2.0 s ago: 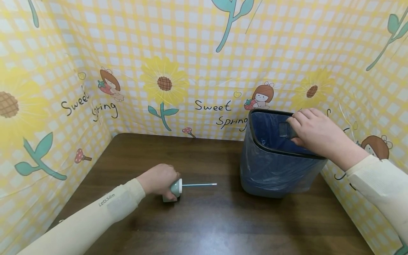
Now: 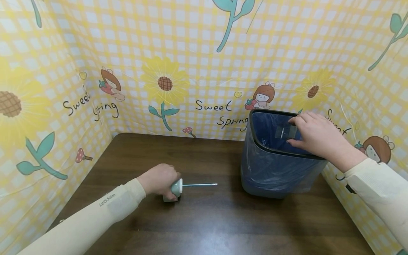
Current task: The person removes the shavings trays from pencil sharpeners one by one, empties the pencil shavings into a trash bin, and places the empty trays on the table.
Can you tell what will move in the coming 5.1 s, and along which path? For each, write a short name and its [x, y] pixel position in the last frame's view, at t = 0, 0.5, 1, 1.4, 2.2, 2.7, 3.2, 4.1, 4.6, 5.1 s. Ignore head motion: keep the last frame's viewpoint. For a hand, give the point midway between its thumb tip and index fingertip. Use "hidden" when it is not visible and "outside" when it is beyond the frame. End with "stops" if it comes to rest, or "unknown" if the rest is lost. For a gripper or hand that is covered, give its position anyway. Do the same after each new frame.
translucent gray shavings tray: [286, 132] [285, 132] [284, 132] [284, 132] [284, 130] [284, 129] [283, 127] [282, 126] [279, 124] [275, 121]
right hand: [281, 134] [281, 133] [281, 132] [279, 130] [279, 127] [279, 126] [279, 126] [280, 125] [277, 124] [274, 122]

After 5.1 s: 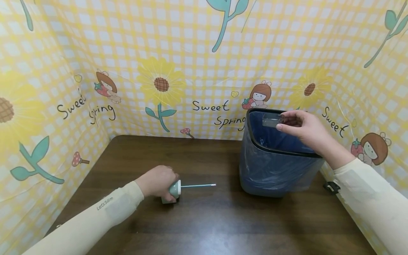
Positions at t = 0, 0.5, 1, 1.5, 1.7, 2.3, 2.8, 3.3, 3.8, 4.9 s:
translucent gray shavings tray: [272, 120] [269, 119] [265, 120] [260, 119] [258, 117] [251, 117] [246, 117] [243, 118] [240, 119] [231, 124]
right hand: [271, 121] [268, 120] [263, 120] [259, 118] [257, 117] [250, 117] [246, 116] [243, 118] [240, 119] [232, 124]

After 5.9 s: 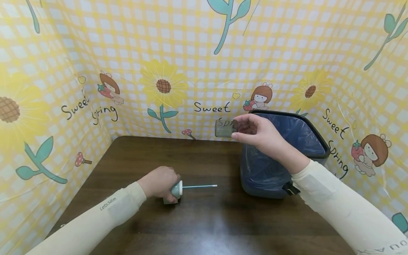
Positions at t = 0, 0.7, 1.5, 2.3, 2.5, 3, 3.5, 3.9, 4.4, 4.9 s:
translucent gray shavings tray: [225, 128] [222, 131] [219, 137] [213, 145] [213, 147] [211, 151] [212, 153] [213, 155] [212, 159] [212, 162]
right hand: [226, 129] [223, 132] [220, 137] [214, 145] [214, 146] [212, 151] [212, 153] [213, 155] [212, 158] [211, 161]

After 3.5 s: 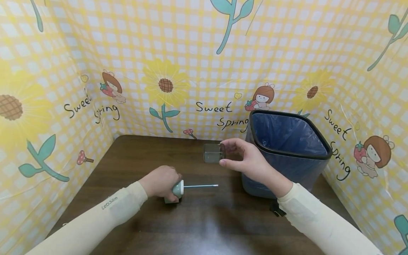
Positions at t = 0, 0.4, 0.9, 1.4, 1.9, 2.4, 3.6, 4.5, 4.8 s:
translucent gray shavings tray: [214, 153] [214, 155] [214, 159] [213, 162] [211, 166] [211, 168] [212, 175] [210, 179] [211, 181]
right hand: [214, 153] [215, 155] [213, 158] [212, 161] [211, 166] [210, 168] [211, 173] [209, 178] [209, 180]

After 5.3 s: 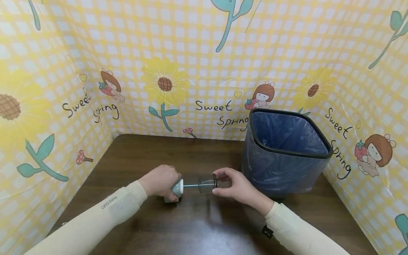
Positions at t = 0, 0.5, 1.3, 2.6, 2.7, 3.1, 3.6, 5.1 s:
translucent gray shavings tray: [208, 184] [209, 185] [206, 192] [206, 197] [207, 197] [207, 199] [207, 200] [207, 203]
right hand: [206, 182] [207, 184] [205, 190] [205, 195] [205, 195] [205, 197] [205, 198] [205, 200]

